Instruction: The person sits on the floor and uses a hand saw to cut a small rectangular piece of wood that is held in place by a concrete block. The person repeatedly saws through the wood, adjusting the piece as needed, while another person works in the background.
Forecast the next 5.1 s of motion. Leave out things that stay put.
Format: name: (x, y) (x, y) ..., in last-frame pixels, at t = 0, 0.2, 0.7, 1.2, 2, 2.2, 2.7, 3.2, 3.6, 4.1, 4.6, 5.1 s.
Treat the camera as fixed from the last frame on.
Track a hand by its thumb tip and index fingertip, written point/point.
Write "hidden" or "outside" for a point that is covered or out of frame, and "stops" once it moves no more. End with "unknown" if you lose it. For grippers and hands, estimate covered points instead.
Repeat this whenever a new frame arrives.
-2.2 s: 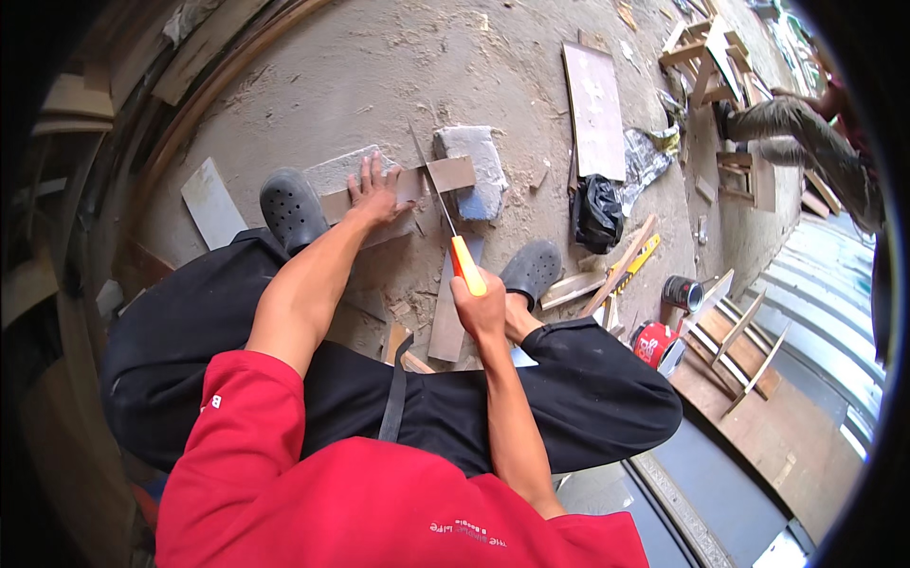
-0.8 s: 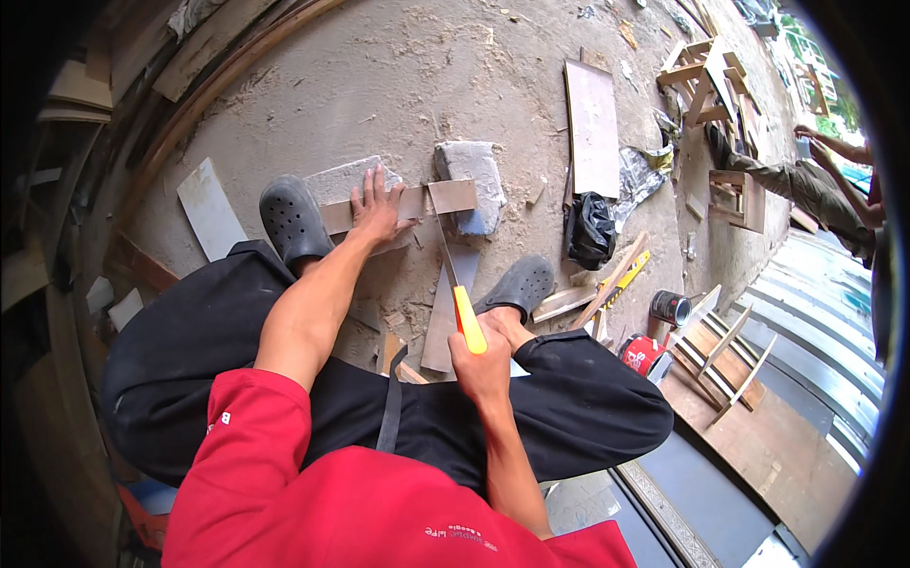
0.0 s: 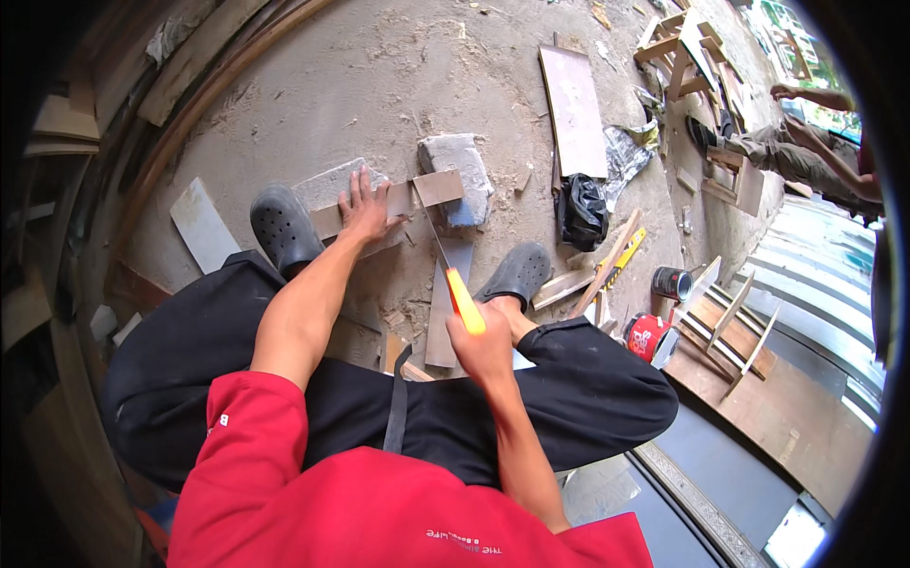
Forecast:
hand saw with yellow-orange handle: (449, 270) (446, 241) (454, 272) (452, 286) (450, 268) (449, 254) (439, 235) (444, 277) (449, 286) (452, 268) (440, 243) (441, 259)
right hand: (455, 316)/(461, 323) (450, 286)/(455, 294) (461, 316)/(467, 323) (455, 332)/(462, 340) (457, 314)/(466, 322) (454, 298)/(458, 308) (443, 280)/(449, 288) (447, 327)/(454, 334) (450, 333)/(459, 337) (455, 315)/(462, 320) (446, 283)/(451, 291) (443, 306)/(451, 310)

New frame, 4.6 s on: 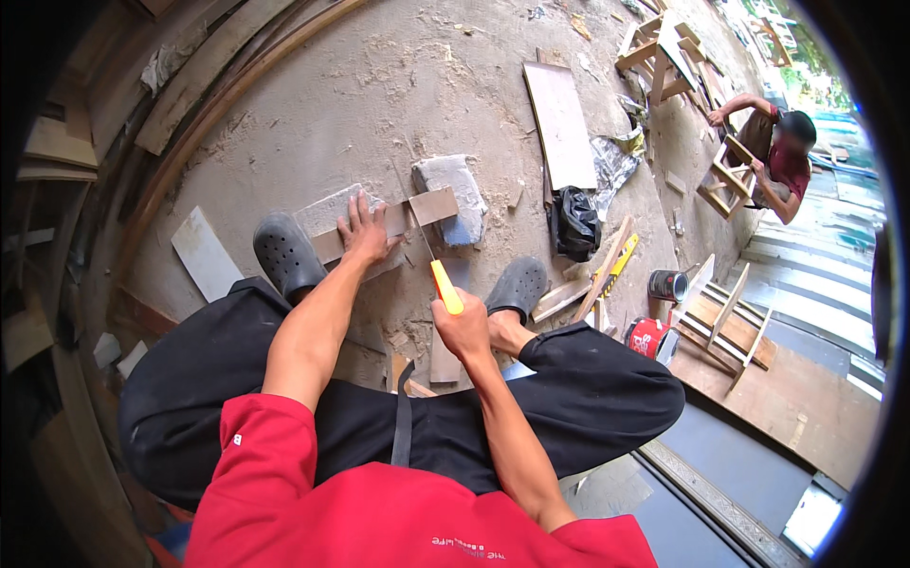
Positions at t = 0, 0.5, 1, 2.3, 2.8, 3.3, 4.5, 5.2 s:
hand saw with yellow-orange handle: (434, 261) (436, 276) (435, 276) (421, 249) (423, 249) (432, 287) (450, 267) (445, 270)
left hand: (400, 241)/(380, 205) (397, 244)/(379, 207) (399, 245)/(381, 208) (395, 236)/(375, 208) (384, 198)/(375, 201) (376, 196)/(370, 203) stops
right hand: (443, 299)/(448, 306) (442, 321)/(449, 324) (439, 320)/(450, 326) (423, 283)/(433, 292) (424, 287)/(434, 294) (438, 333)/(446, 339) (460, 307)/(467, 316) (452, 308)/(459, 315)

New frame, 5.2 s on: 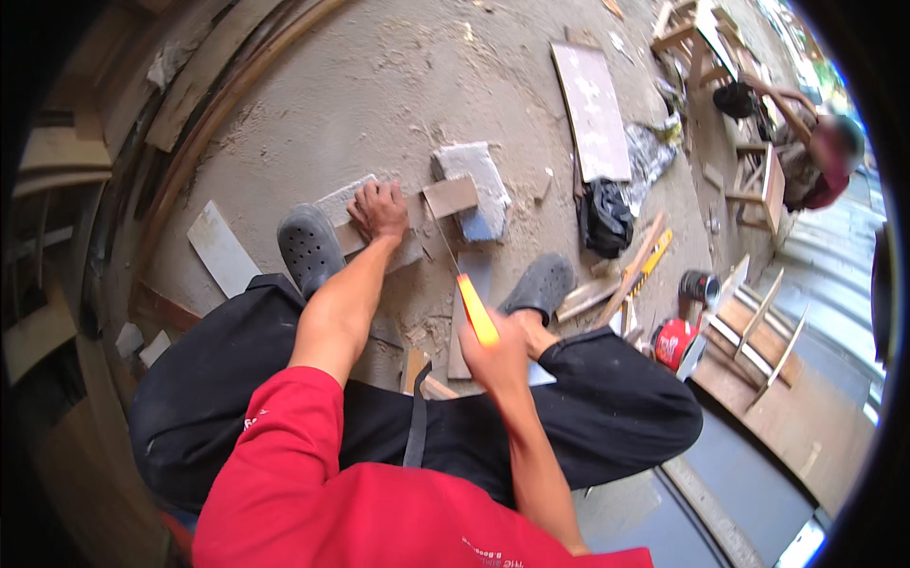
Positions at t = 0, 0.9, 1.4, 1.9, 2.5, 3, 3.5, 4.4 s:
left hand: (396, 183)/(389, 189) (390, 181)/(382, 187) (401, 193)/(394, 194) (418, 227)/(410, 192) (402, 223)/(408, 199) (412, 237)/(411, 207) (401, 227)/(403, 199) (414, 229)/(411, 200)
right hand: (466, 318)/(474, 324) (459, 324)/(467, 325) (453, 336)/(462, 338) (458, 310)/(464, 316) (479, 338)/(484, 345) (460, 319)/(473, 329) (443, 330)/(457, 340) (464, 316)/(473, 328)

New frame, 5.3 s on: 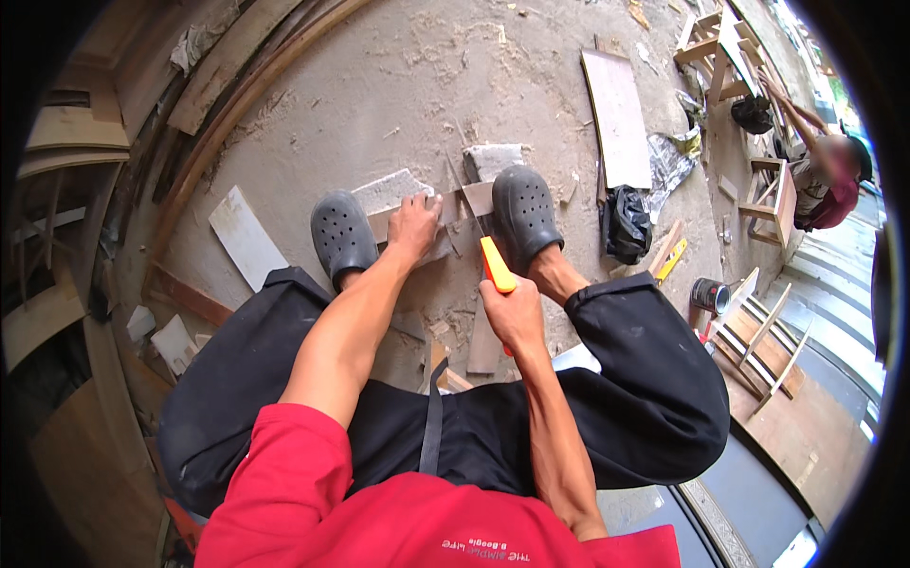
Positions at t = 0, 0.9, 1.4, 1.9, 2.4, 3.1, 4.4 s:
hand saw with yellow-orange handle: (485, 239) (506, 282) (484, 254) (480, 257) (507, 299) (487, 258) (511, 292)
right hand: (487, 282)/(492, 293) (509, 335)/(515, 346) (485, 303)/(490, 311) (480, 304)/(483, 309) (509, 348)/(511, 358) (491, 310)/(496, 321) (511, 343)/(516, 352)

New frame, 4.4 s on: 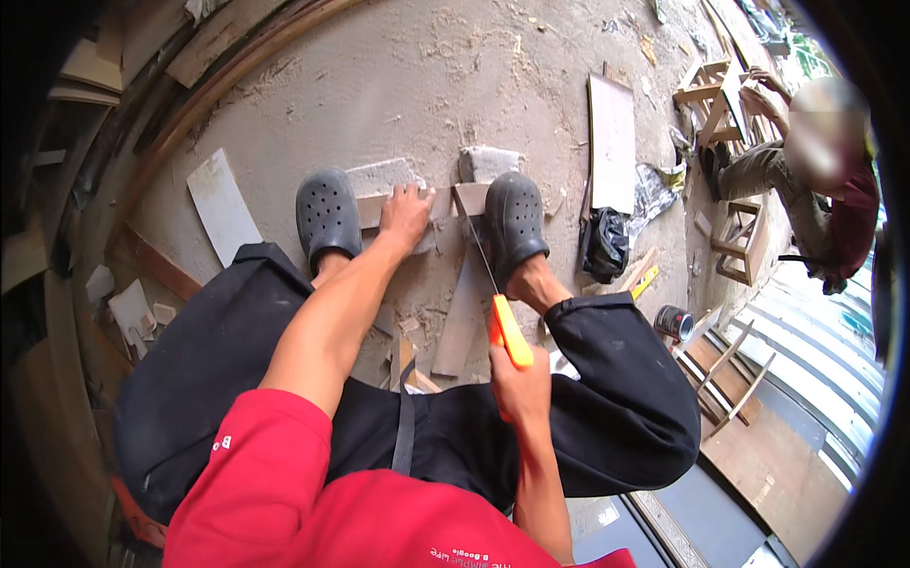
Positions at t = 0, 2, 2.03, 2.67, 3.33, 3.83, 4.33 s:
hand saw with yellow-orange handle: (498, 295) (484, 265) (481, 259) (491, 312) (478, 265) (485, 285) (492, 284)
right hand: (493, 346)/(496, 356) (481, 314)/(483, 323) (479, 310)/(481, 319) (484, 345)/(485, 354) (465, 316)/(468, 326) (483, 327)/(486, 336) (490, 334)/(493, 343)

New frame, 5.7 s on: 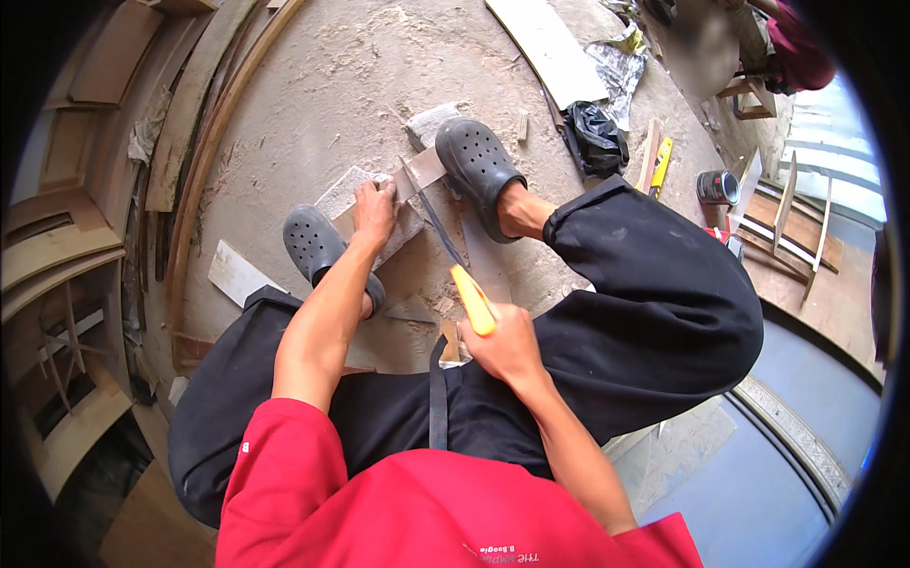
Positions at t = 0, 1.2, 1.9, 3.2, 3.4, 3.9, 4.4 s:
hand saw with yellow-orange handle: (455, 267) (455, 221) (440, 206) (457, 233) (446, 235) (447, 224) (446, 223)
right hand: (463, 304)/(476, 310) (469, 269)/(481, 281) (456, 251)/(466, 261) (474, 287)/(484, 294) (467, 283)/(477, 289) (455, 274)/(465, 278) (465, 274)/(474, 283)

